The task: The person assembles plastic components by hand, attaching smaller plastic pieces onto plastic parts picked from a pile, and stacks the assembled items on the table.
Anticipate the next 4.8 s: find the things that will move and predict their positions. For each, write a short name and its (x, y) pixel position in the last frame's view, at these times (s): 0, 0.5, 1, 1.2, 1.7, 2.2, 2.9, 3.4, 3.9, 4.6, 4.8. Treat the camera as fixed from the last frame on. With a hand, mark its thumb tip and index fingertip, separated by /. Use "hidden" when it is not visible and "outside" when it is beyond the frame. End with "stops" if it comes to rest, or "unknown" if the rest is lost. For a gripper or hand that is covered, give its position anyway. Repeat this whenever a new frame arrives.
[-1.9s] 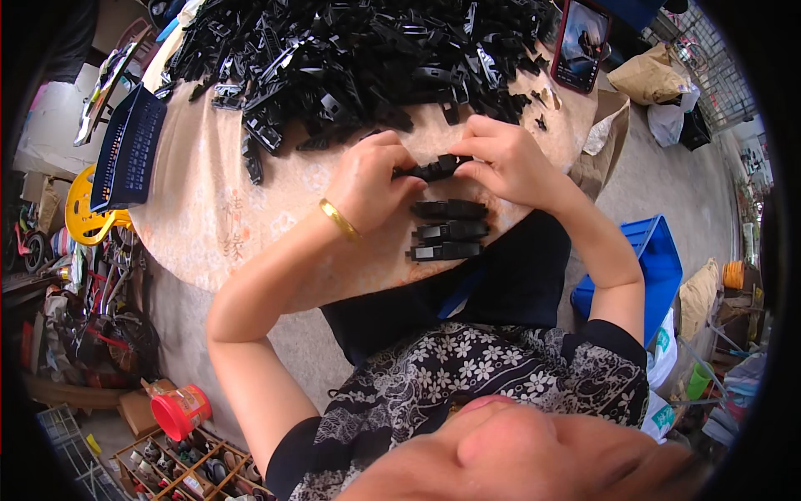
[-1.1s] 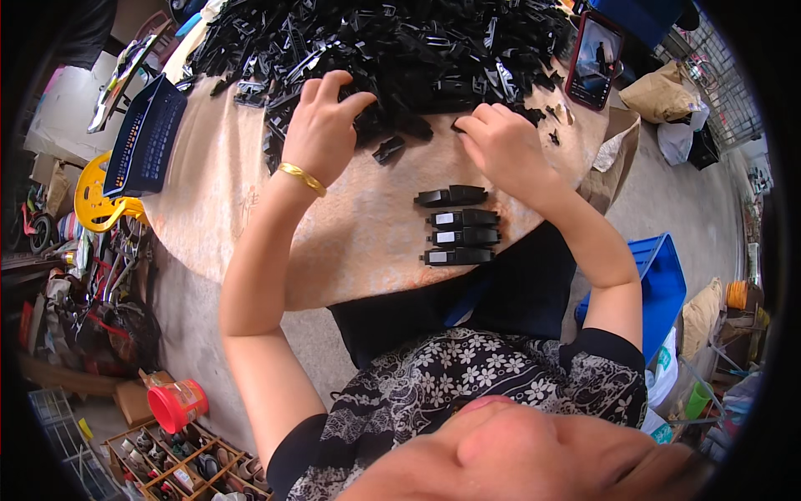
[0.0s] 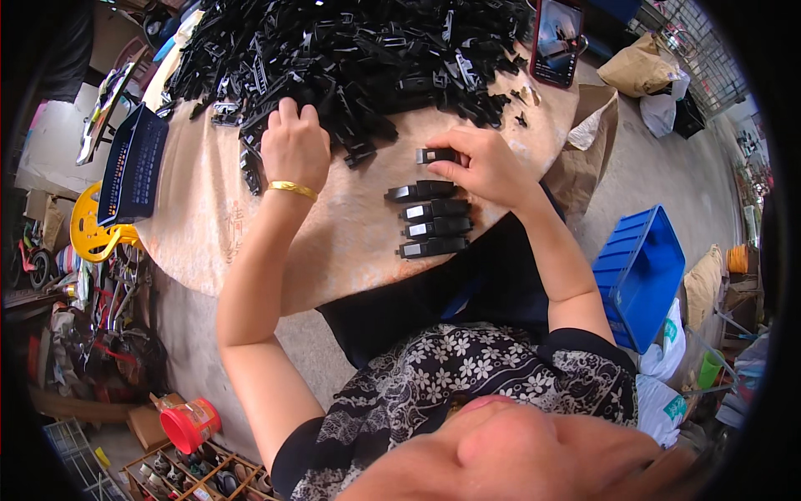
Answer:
black plastic part: hidden hidden (344, 132) (383, 144) (372, 139) (412, 154) (401, 166) (407, 181) stops
small black plastic piece: (436, 155) (436, 142) (437, 132) (424, 129) (406, 162) (432, 136) (422, 174) hidden hidden hidden hidden
small black plastic piece: hidden hidden hidden hidden hidden hidden (401, 129) (389, 138) (433, 144) (424, 156) (423, 164)
left hand: (322, 126)/(308, 123) (324, 117)/(325, 114) (365, 112)/(354, 100) (385, 138)/(384, 131) (369, 161)/(371, 114) (403, 177)/(414, 151) (398, 192)/(394, 176) (363, 159)/(360, 129) (388, 180)/(390, 166) (384, 183)/(385, 164) (384, 182)/(382, 165)
right hand: (437, 168)/(431, 146) (435, 154)/(431, 135) (434, 143)/(430, 124) (427, 138)/(420, 119) (414, 174)/(398, 156) (440, 145)/(434, 129) (429, 181)/(425, 165) (417, 145)/(391, 124) (452, 147)/(437, 130) (434, 169)/(424, 148) (441, 171)/(430, 155)

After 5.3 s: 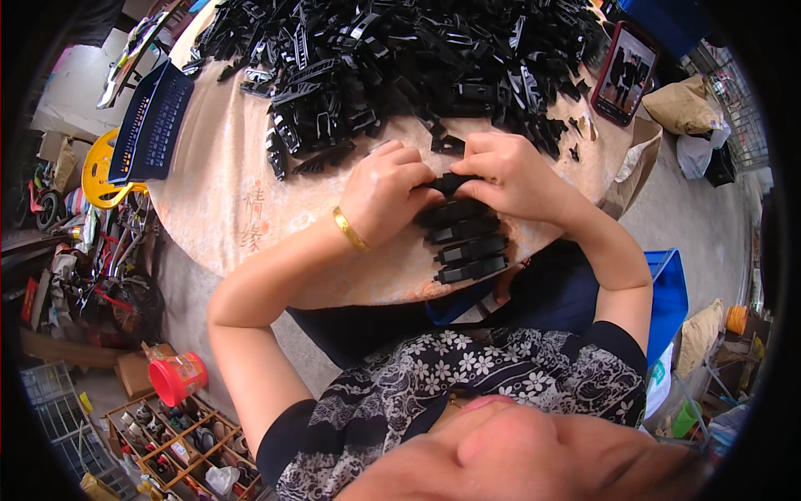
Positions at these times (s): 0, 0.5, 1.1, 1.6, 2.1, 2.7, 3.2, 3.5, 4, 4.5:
black plastic part: (444, 185) (457, 260) stops
black plastic part: (325, 158) (332, 150) (404, 146) (442, 178) (444, 180) (451, 186) (466, 242) stops
small black plastic piece: (448, 145) (445, 143) (450, 184) (473, 168) (477, 170) (465, 184) hidden hidden hidden hidden
small black plastic piece: hidden (436, 150) (436, 150) (436, 150) (436, 150) (436, 150) (441, 143) (471, 133) (486, 166) (502, 195)
left hand: (432, 198)/(426, 186) (321, 164)/(316, 146) (396, 154)/(395, 127) (427, 180)/(427, 163) (432, 189)/(440, 163) (438, 198)/(434, 180) (332, 117)/(340, 82) (374, 144)/(384, 110) (382, 171)/(393, 153) (401, 181)/(415, 158)
right hand: (468, 188)/(460, 168) (452, 157)/(446, 136) (454, 193)/(435, 180) (478, 179)/(474, 158) (483, 183)/(472, 157) (470, 194)/(465, 175) (452, 161)/(435, 135) (468, 162)/(458, 142) (476, 177)/(460, 151) (508, 202)/(493, 183)

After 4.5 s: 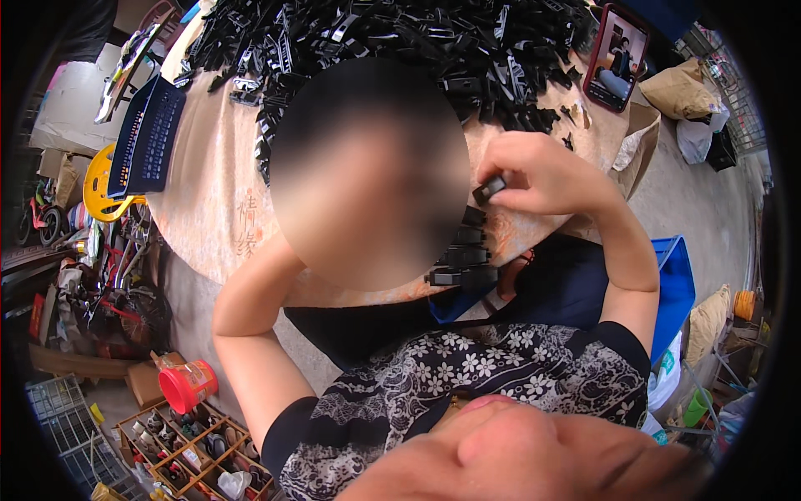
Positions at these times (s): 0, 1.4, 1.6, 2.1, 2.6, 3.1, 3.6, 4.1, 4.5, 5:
black plastic part: hidden (423, 176) (420, 178) (424, 211) (435, 241) stops
black plastic part: hidden hidden hidden hidden (416, 169) (419, 181) (422, 194) (436, 189) (445, 210) (445, 210)
small black plastic piece: (489, 190) (457, 176) (453, 170) hidden hidden hidden hidden hidden hidden hidden
small black plastic piece: hidden hidden hidden hidden (484, 144) (472, 160) (457, 177) (448, 184) hidden hidden
small black plastic piece: hidden hidden hidden hidden hidden hidden hidden hidden (450, 124) (465, 160)
left hand: (392, 181)/(404, 157) (411, 180)/(411, 160) (413, 186)/(404, 169) (415, 179)/(416, 157) (386, 168)/(405, 152) (410, 191)/(430, 179) (414, 197)/(418, 181) (416, 200)/(420, 188) (400, 162)/(403, 140) (335, 116)/(347, 96)
right hand: (502, 197)/(486, 178) (466, 189)/(461, 168) (471, 176)/(467, 158) (454, 201)/(458, 176) (480, 160)/(471, 131) (484, 169)/(472, 143) (473, 188)/(465, 168) (458, 194)/(454, 179) (459, 152)/(454, 127) (475, 165)/(466, 148)

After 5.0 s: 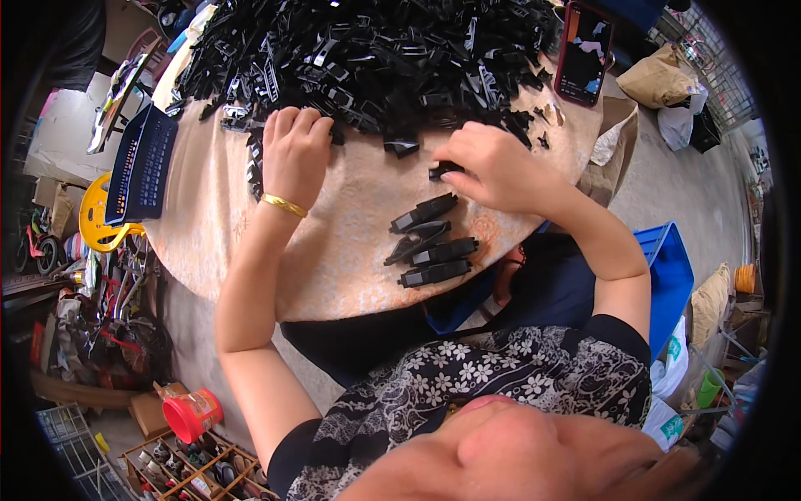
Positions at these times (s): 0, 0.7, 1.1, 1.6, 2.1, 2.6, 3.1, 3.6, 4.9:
black plastic part: hidden (405, 189) (415, 176) (393, 197) (417, 183) (417, 190) (433, 211) stops
small black plastic piece: (444, 170) (452, 168) (445, 168) (434, 202) (439, 181) (432, 186) hidden hidden hidden
left hand: (320, 139)/(329, 119) (391, 200)/(403, 168) (398, 196)/(400, 172) (398, 200)/(404, 172) (402, 195)/(399, 177) (410, 206)/(402, 190) (349, 149)/(342, 113) (335, 148)/(340, 121) (411, 212)/(404, 184)
right hand: (454, 174)/(444, 158) (462, 180)/(457, 161) (453, 179)/(443, 157) (447, 204)/(439, 187) (447, 190)/(439, 171) (439, 191)/(430, 178) (521, 372)/(476, 408) (543, 343)/(528, 389) (453, 172)/(445, 165)

